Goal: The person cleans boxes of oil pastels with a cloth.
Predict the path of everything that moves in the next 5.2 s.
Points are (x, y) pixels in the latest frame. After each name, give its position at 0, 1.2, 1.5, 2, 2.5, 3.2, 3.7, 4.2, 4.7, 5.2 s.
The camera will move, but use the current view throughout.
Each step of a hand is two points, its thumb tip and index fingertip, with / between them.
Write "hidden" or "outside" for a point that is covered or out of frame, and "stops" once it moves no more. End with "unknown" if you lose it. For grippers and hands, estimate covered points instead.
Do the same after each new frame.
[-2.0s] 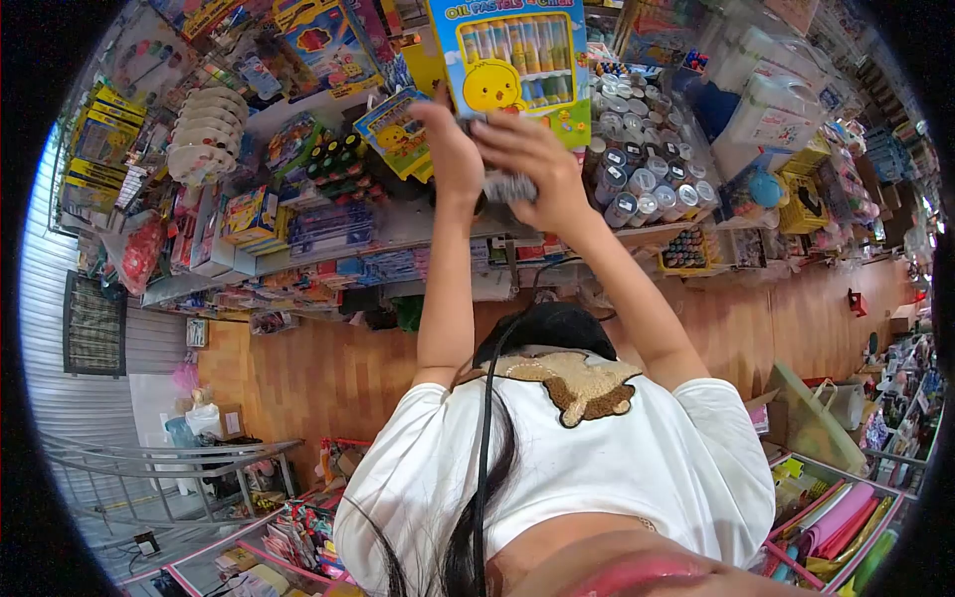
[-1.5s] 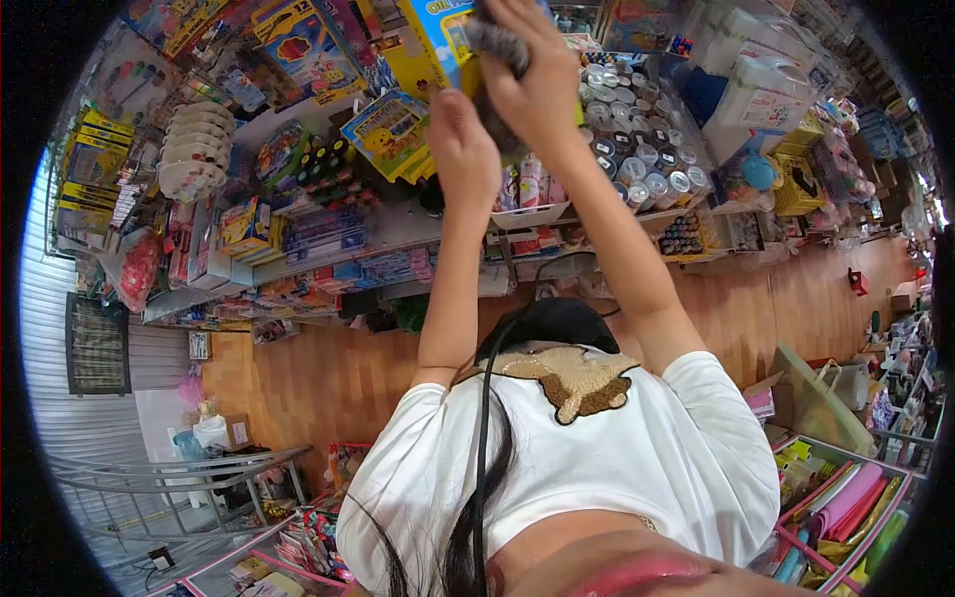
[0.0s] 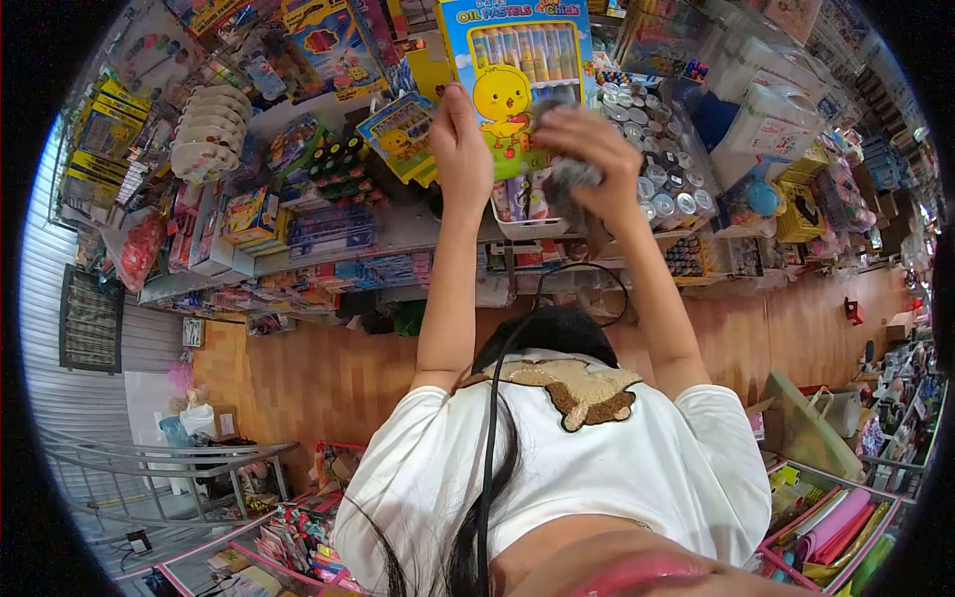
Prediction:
gray cleaning cloth: (567, 161) (591, 111) (582, 172) (545, 51) (537, 49) (562, 93) (582, 146) (601, 232) (687, 246) (692, 248)
blue and yellow oil pastel box: (519, 78) (509, 76) (507, 65) (491, 76) (461, 86) (478, 76) (526, 80) (529, 76) (510, 61) (389, 119)
left hand: (451, 88)/(481, 105) (500, 89)/(477, 88) (500, 84)/(475, 84) (466, 82)/(495, 83) (485, 78)/(510, 68) (487, 83)/(513, 71) (486, 80)/(494, 89) (489, 77)/(518, 91) (464, 67)/(452, 69) (358, 145)/(363, 145)
right hand: (567, 153)/(544, 128) (569, 92)/(602, 44) (580, 141)/(601, 103) (526, 12)/(499, 2) (526, 10)/outside (549, 54)/(532, 7) (539, 102)/(533, 113) (597, 202)/(567, 158) (707, 242)/(693, 202) (707, 232)/(697, 200)

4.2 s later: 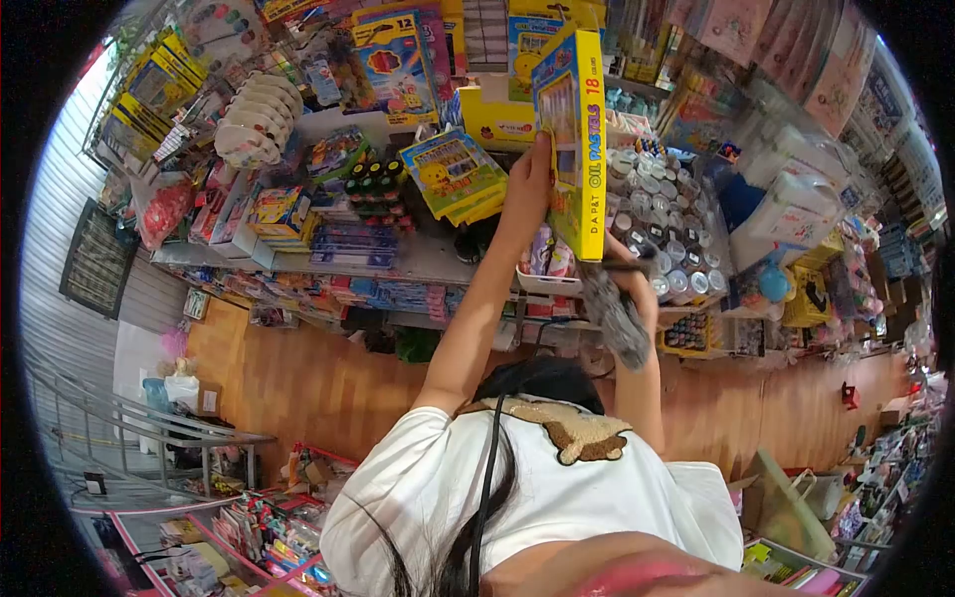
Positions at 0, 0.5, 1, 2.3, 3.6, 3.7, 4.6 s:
gray cleaning cloth: (615, 306) (692, 329) (697, 330) (722, 350) (525, 175) (512, 156) (565, 133)
blue and yellow oil pastel box: (575, 142) (561, 126) (437, 156) (449, 170) stops
blue and yellow oil pastel box: (534, 45) (534, 45) (534, 45) (560, 51) (581, 130) (579, 126) (543, 117)
left hand: (538, 138)/(562, 155) (518, 128)/(506, 123) (404, 177)/(407, 175) (545, 74)/(514, 64) (497, 165)/(521, 145) (494, 164)/(517, 147) (517, 159)/(526, 149)
right hand: (617, 278)/(597, 231) (711, 327)/(705, 288) (713, 317)/(709, 285) (737, 335)/(736, 310) (545, 200)/(535, 148) (533, 170)/(516, 118) (574, 121)/(579, 78)

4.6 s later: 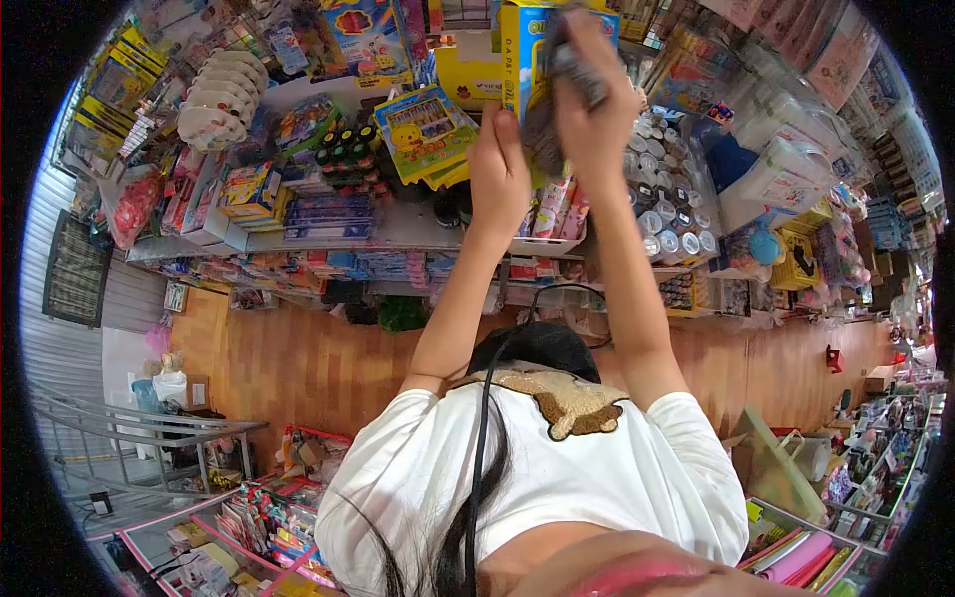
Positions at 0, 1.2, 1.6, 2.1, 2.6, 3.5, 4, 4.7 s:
gray cleaning cloth: (558, 87) (580, 180) (596, 101) (536, 158) (531, 118) (556, 101) (524, 153) (543, 128)
blue and yellow oil pastel box: (537, 67) (591, 96) (594, 103) (616, 99) (627, 103) (550, 94) (571, 87) (533, 121)
left hand: (505, 114)/(513, 104) (497, 106)/(511, 129) (491, 102)/(514, 121) (459, 110)/(495, 90) (457, 111)/(510, 91) (497, 104)/(514, 139) (485, 103)/(521, 110) (487, 109)/(513, 116)
right hand: (568, 74)/(575, 28) (581, 170)/(594, 124) (604, 96)/(607, 51) (558, 168)/(521, 125) (538, 120)/(524, 59) (560, 76)/(562, 12) (529, 139)/(512, 82) (554, 90)/(554, 36)

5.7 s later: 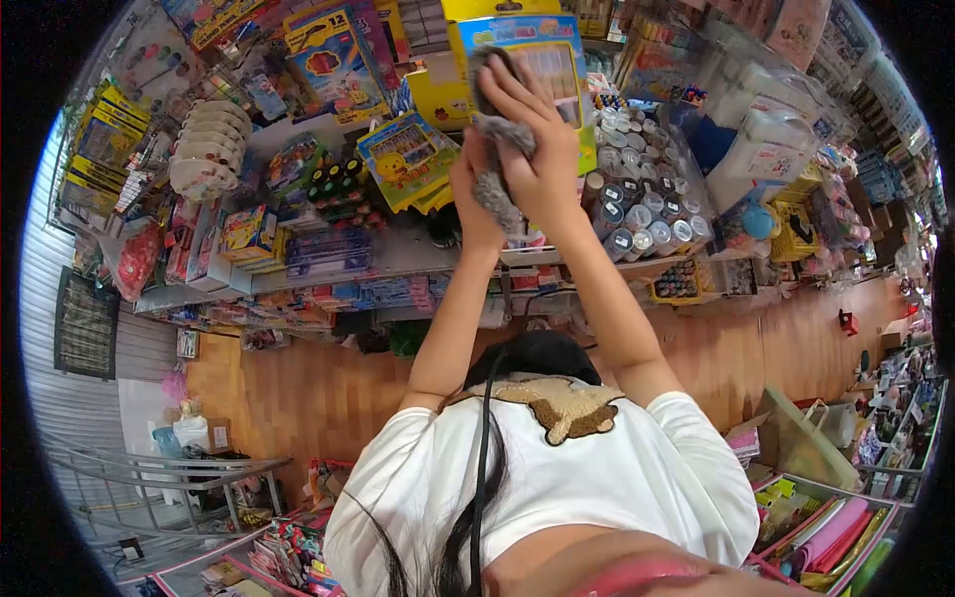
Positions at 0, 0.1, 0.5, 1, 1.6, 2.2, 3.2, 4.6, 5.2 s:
gray cleaning cloth: (497, 146) (512, 119) (523, 176) (576, 132) (587, 127) (593, 92) (610, 151) (434, 173) (440, 48)
blue and yellow oil pastel box: (534, 78) (504, 82) (520, 89) (517, 104) (518, 103) (519, 102) (518, 127) (527, 87) (520, 104)
left hand: (470, 131)/(500, 153) (469, 131)/(498, 154) (459, 128)/(489, 144) (454, 128)/(490, 152) (484, 125)/(493, 130) (499, 123)/(492, 113) (460, 128)/(470, 113) (456, 198)/(424, 166) (453, 52)/(432, 14)
right hand: (511, 126)/(498, 69) (511, 105)/(490, 49) (521, 164)/(507, 115) (567, 122)/(567, 85) (580, 105)/(580, 88) (577, 46)/(578, 15) (616, 80)/(582, 80) (566, 76)/(544, 72) (557, 76)/(541, 80)

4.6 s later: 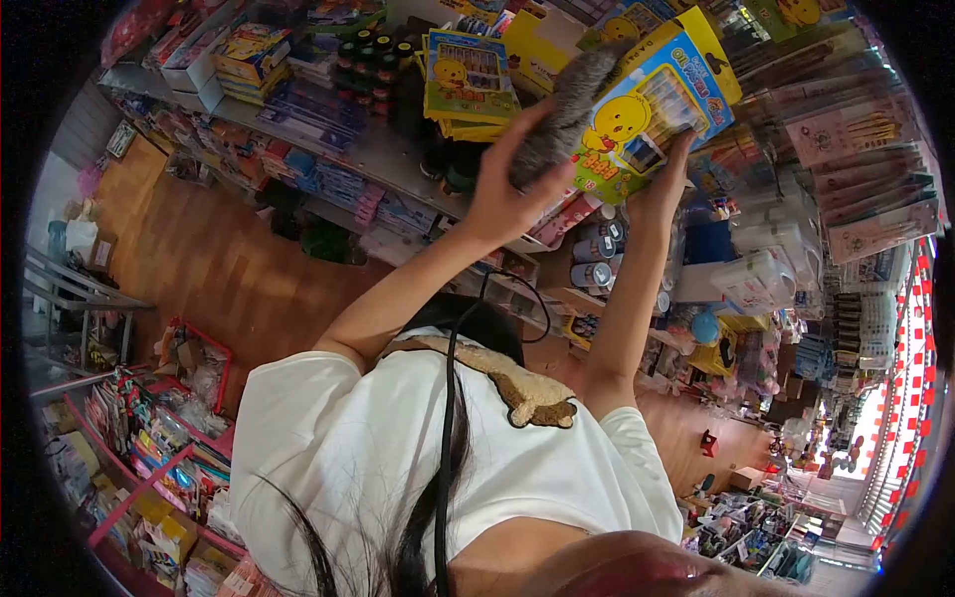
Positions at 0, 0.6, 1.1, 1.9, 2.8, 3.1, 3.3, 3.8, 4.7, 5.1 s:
gray cleaning cloth: (558, 119) (661, 37) (499, 105) (504, 88) (603, 164) (691, 113) (667, 108) (723, 118) (641, 131) (729, 143)
blue and yellow oil pastel box: (651, 112) (638, 121) (629, 111) (626, 77) (683, 106) (680, 37) (683, 116) (659, 71) (689, 119) (655, 81)
left hand: (561, 157)/(551, 105) (677, 54)/(677, 10) (546, 168)/(511, 121) (539, 81)/(499, 52) (600, 184)/(624, 146) (706, 125)/(724, 79) (703, 80)/(714, 54) (737, 161)/(754, 119) (681, 78)/(682, 68) (719, 196)/(744, 149)
right hand: (693, 135)/(669, 112) (690, 130)/(664, 115) (690, 130)/(663, 115) (674, 107)/(642, 78) (694, 151)/(663, 120) (712, 172)/(685, 132) (711, 177)/(688, 135) (735, 200)/(719, 142) (714, 176)/(694, 133) (718, 182)/(700, 132)

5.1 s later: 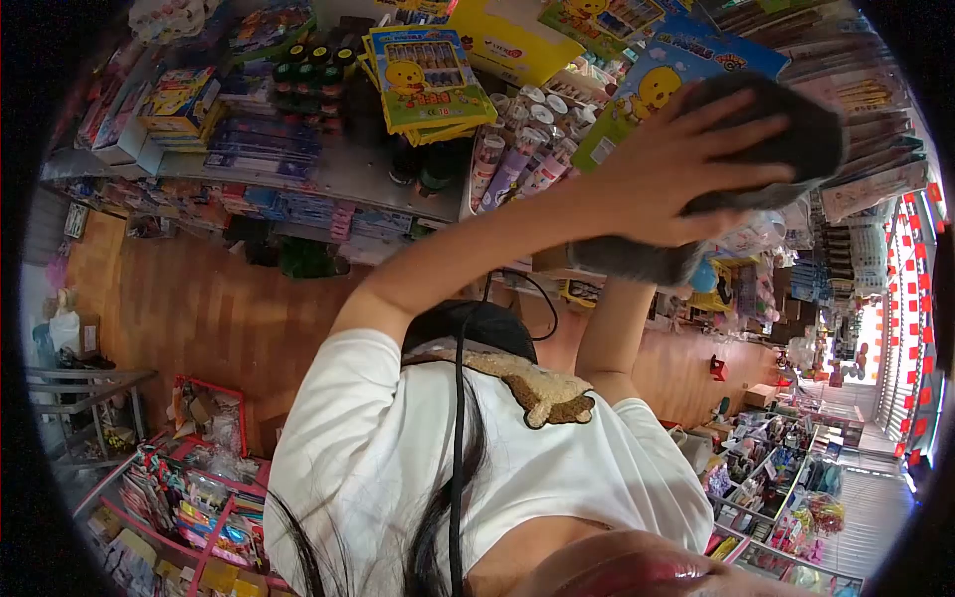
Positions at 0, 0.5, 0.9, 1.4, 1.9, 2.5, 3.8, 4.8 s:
gray cleaning cloth: (746, 157) (628, 122) (728, 118) (656, 179) (634, 249) (265, 198) (304, 176) (364, 168)
blue and yellow oil pastel box: (664, 87) (694, 122) (671, 163) (709, 114) (723, 170) (508, 115) (459, 77) (459, 77)
blue and yellow oil pastel box: (600, 18) (600, 18) (600, 18) (600, 18) (600, 18) (600, 18) (613, 0) (643, 66)
left hand: (738, 215)/(760, 162) (650, 124)/(653, 87) (748, 140)/(756, 91) (657, 210)/(672, 161) (591, 270)/(633, 250) (248, 228)/(220, 202) (275, 195)/(278, 180) (331, 190)/(317, 163)
right hand: (724, 177)/(699, 120) (718, 169)/(693, 116) (733, 170)/(707, 114) (728, 175)/(705, 126) (736, 170)/(755, 117) (486, 146)/(536, 69) (609, 33)/(646, 40) (669, 113)/(660, 98)

